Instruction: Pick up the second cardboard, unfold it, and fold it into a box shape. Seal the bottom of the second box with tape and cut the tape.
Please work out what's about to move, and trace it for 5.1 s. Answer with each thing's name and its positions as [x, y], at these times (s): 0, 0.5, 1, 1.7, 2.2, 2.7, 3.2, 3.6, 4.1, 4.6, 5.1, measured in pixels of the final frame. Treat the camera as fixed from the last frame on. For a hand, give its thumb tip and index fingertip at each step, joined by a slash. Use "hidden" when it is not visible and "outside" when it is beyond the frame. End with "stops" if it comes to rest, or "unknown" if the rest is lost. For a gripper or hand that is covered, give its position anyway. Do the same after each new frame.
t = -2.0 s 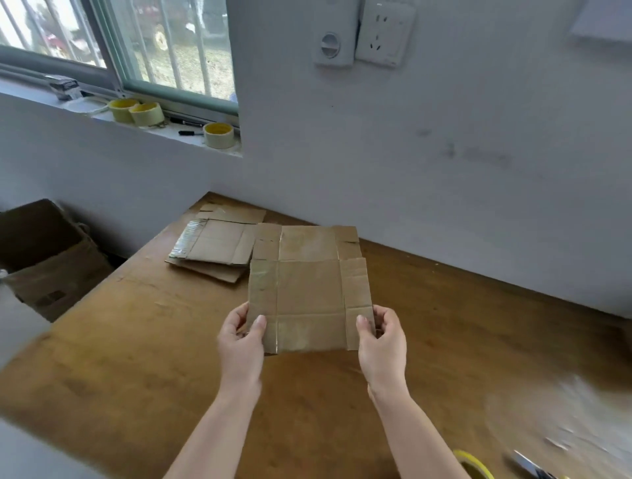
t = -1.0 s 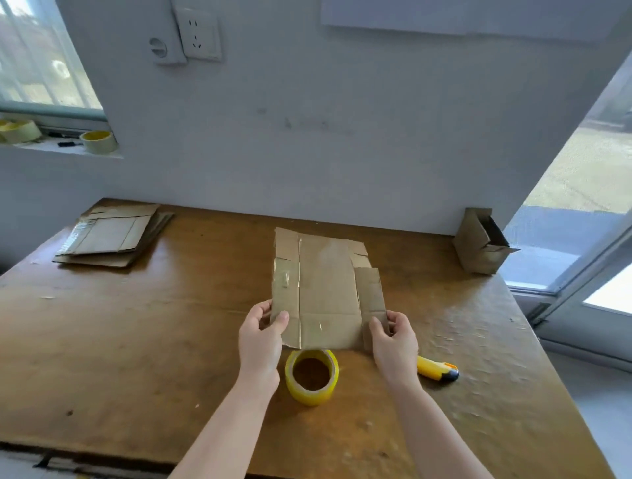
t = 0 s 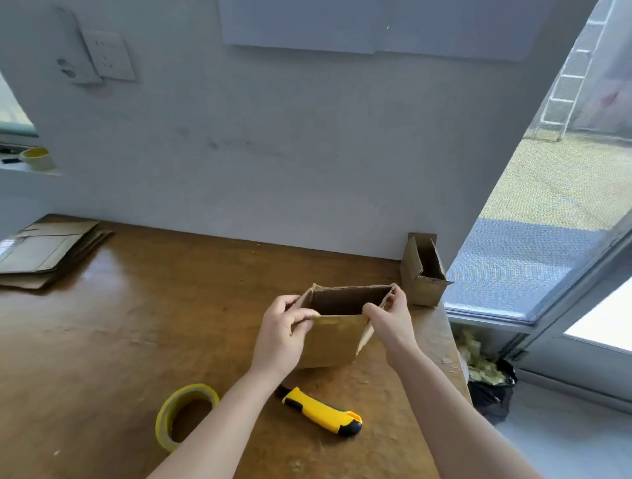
brown cardboard box: [338, 326] [332, 327] [329, 326] [333, 324] [327, 328] [325, 333] [320, 335] [332, 348] [331, 351] [331, 353] [334, 349]
yellow tape roll: [189, 418] [189, 418] [189, 418] [189, 418] [189, 418] [189, 418] [189, 418] [189, 418] [189, 418] [187, 423] [290, 349]
left hand: [308, 318]/[319, 312] [300, 300]/[300, 282] [298, 296]/[297, 282] [335, 331]/[317, 301] [306, 309]/[295, 264] [305, 312]/[300, 304] [305, 331]/[295, 303] [309, 355]/[310, 320] [307, 369]/[307, 332] [223, 447]/[216, 382] [298, 337]/[297, 315]
right hand: [361, 307]/[388, 284] [364, 309]/[383, 290] [354, 298]/[363, 293] [352, 298]/[357, 281] [344, 317]/[348, 289] [341, 310]/[330, 298] [316, 320]/[323, 298] [335, 352]/[337, 317] [323, 357]/[328, 336] [322, 355]/[327, 332] [323, 353]/[325, 330]

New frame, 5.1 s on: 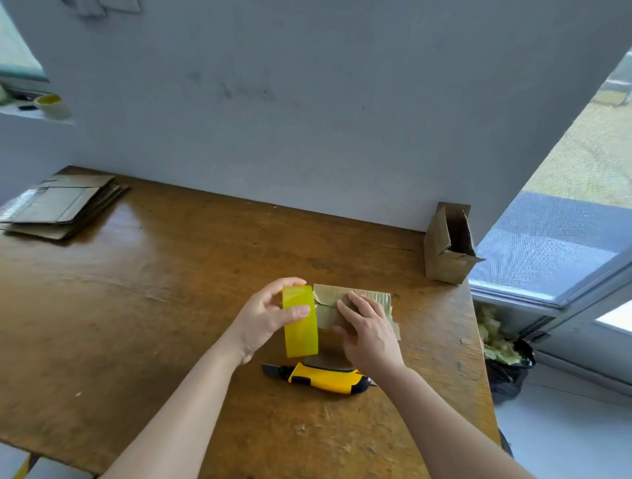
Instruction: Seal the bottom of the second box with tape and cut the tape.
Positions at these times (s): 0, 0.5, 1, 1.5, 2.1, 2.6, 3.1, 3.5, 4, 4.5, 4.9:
brown cardboard box: [348, 321] [344, 335] stops
yellow tape roll: [299, 321] [351, 286] [351, 281] [345, 279] [356, 281] [355, 285] [341, 283] [339, 280] [334, 278] [333, 278] [331, 273]
left hand: [309, 309]/[310, 285] [329, 261]/[331, 268] [319, 267]/[320, 274] [312, 286]/[318, 292] [314, 285]/[317, 292] [295, 292]/[301, 292] [291, 298]/[296, 300] [299, 304]/[299, 307] [302, 307]/[299, 309] [302, 289]/[308, 287] [309, 289]/[313, 274]
right hand: [336, 325]/[338, 301] [333, 316]/[365, 270] [353, 309]/[360, 287] [357, 299]/[358, 279] [354, 272]/[366, 283] [336, 276]/[359, 280] [319, 272]/[336, 260] [318, 271]/[337, 259] [318, 274]/[342, 272] [318, 274]/[341, 272] [318, 269]/[342, 270]

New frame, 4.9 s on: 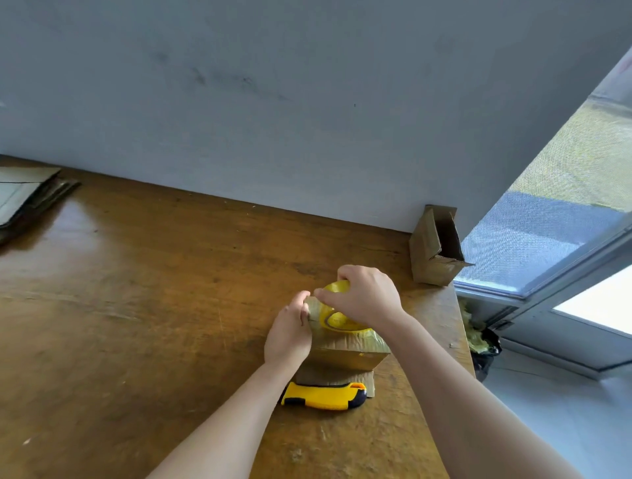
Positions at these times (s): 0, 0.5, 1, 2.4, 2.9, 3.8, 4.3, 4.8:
brown cardboard box: [340, 350] [349, 350] [349, 346] [362, 344] [336, 329] [302, 292] [301, 289] [272, 298]
yellow tape roll: [347, 306] [356, 309] [405, 330] [419, 356] [384, 359] [346, 375] [337, 360] [336, 360]
left hand: [300, 302]/[303, 284] [302, 301]/[305, 287] [306, 300]/[304, 290] [396, 346]/[361, 301] [327, 312]/[311, 283] [314, 292]/[297, 266] [319, 310]/[300, 267] [310, 293]/[277, 274]
right hand: [314, 284]/[339, 284] [337, 282]/[356, 305] [378, 287]/[388, 301] [382, 319]/[400, 332] [364, 318]/[374, 334] [322, 331]/[336, 352] [319, 328]/[329, 331] [322, 343]/[332, 330]

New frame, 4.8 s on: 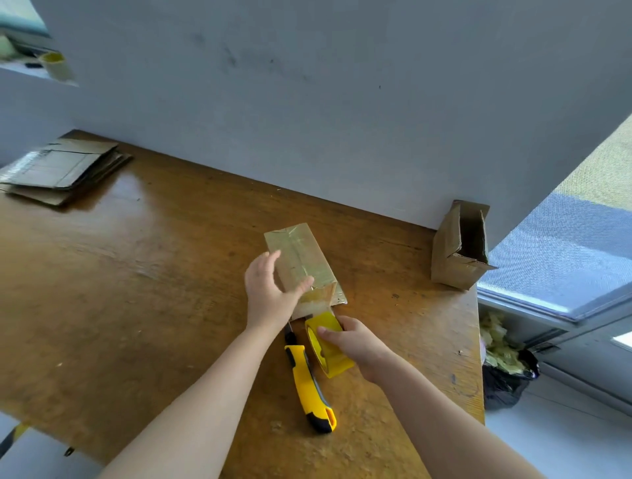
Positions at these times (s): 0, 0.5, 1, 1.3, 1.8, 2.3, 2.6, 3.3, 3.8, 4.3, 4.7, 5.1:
brown cardboard box: [303, 269] [303, 269] [303, 269] [303, 269] [303, 269] [303, 269] [303, 269] [303, 269] [226, 282] [228, 272] [224, 275] [218, 279]
yellow tape roll: [329, 344] [325, 341] [269, 329] [257, 332] [255, 336] [250, 341] [248, 347] [241, 351] [241, 350] [237, 352] [220, 359] [220, 369]
yellow and black utility knife: [308, 382] [308, 382] [284, 383] [301, 381] [338, 353] [314, 313] [312, 311] [342, 356] [325, 370] stops
left hand: [308, 274]/[280, 252] [307, 318]/[315, 316] [272, 291]/[275, 295] [265, 293]/[267, 297] [261, 296]/[264, 299] [258, 303]/[259, 306] [257, 306]/[256, 308] [253, 314]/[252, 318] [250, 304]/[249, 308] [247, 306]/[249, 307] [239, 318]/[236, 322] [245, 334]/[239, 336]
right hand: [315, 324]/[331, 315] [311, 338]/[323, 326] [293, 402]/[304, 365] [331, 382]/[325, 355] [324, 356]/[332, 346] [302, 312]/[310, 305] [295, 306]/[304, 300] [322, 359]/[330, 345] [256, 307]/[264, 262] [259, 311]/[260, 278] [253, 304]/[257, 273] [244, 301]/[255, 273]

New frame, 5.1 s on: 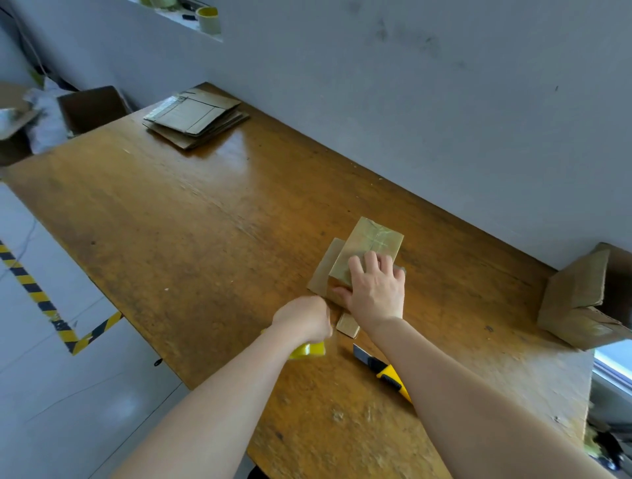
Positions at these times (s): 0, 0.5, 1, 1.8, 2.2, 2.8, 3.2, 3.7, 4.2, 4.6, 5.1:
brown cardboard box: [361, 269] [361, 268] [356, 273] [356, 271] [355, 271] [362, 243] [369, 240] [365, 255] [400, 270] [448, 288] [515, 270]
yellow tape roll: [298, 342] [284, 333] [292, 349] [297, 356] stops
left hand: [328, 317]/[320, 317] [331, 317]/[328, 318] [334, 371]/[333, 350] [351, 298]/[351, 243] [347, 297]/[350, 244] [354, 265]/[326, 215] [359, 249]/[335, 243] [344, 260]/[333, 241] [396, 283]/[377, 236] [445, 278]/[432, 248] [526, 250]/[520, 226]
right hand: [336, 286]/[352, 261] [351, 295]/[353, 260] [369, 302]/[360, 256] [364, 306]/[372, 261] [358, 311]/[370, 270] [403, 270]/[413, 274] [401, 240]/[397, 240] [352, 273]/[351, 266] [425, 281]/[441, 265] [490, 304]/[507, 289] [585, 292]/[590, 276]

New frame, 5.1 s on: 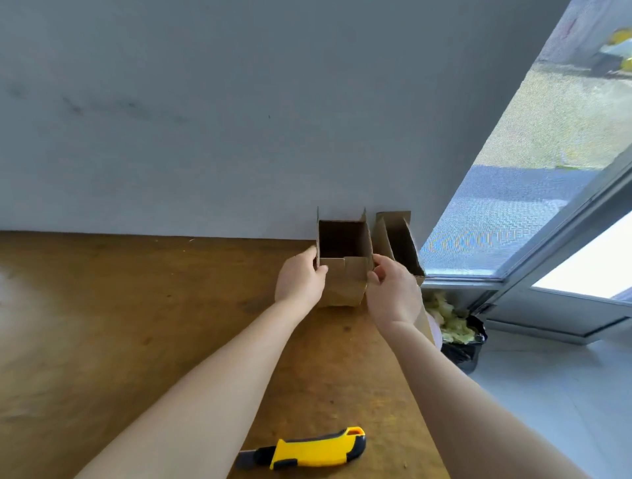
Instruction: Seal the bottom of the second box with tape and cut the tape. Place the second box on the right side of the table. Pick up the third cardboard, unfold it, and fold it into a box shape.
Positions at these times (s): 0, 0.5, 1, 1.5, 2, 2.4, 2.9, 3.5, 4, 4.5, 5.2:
left hand: [323, 261]/[312, 240] [335, 277]/[318, 245] [257, 306]/[244, 279] outside outside outside outside outside outside outside outside
right hand: [377, 271]/[375, 254] [378, 272]/[384, 253] [337, 292]/[341, 263] [92, 388]/[89, 338] outside outside outside outside outside outside outside

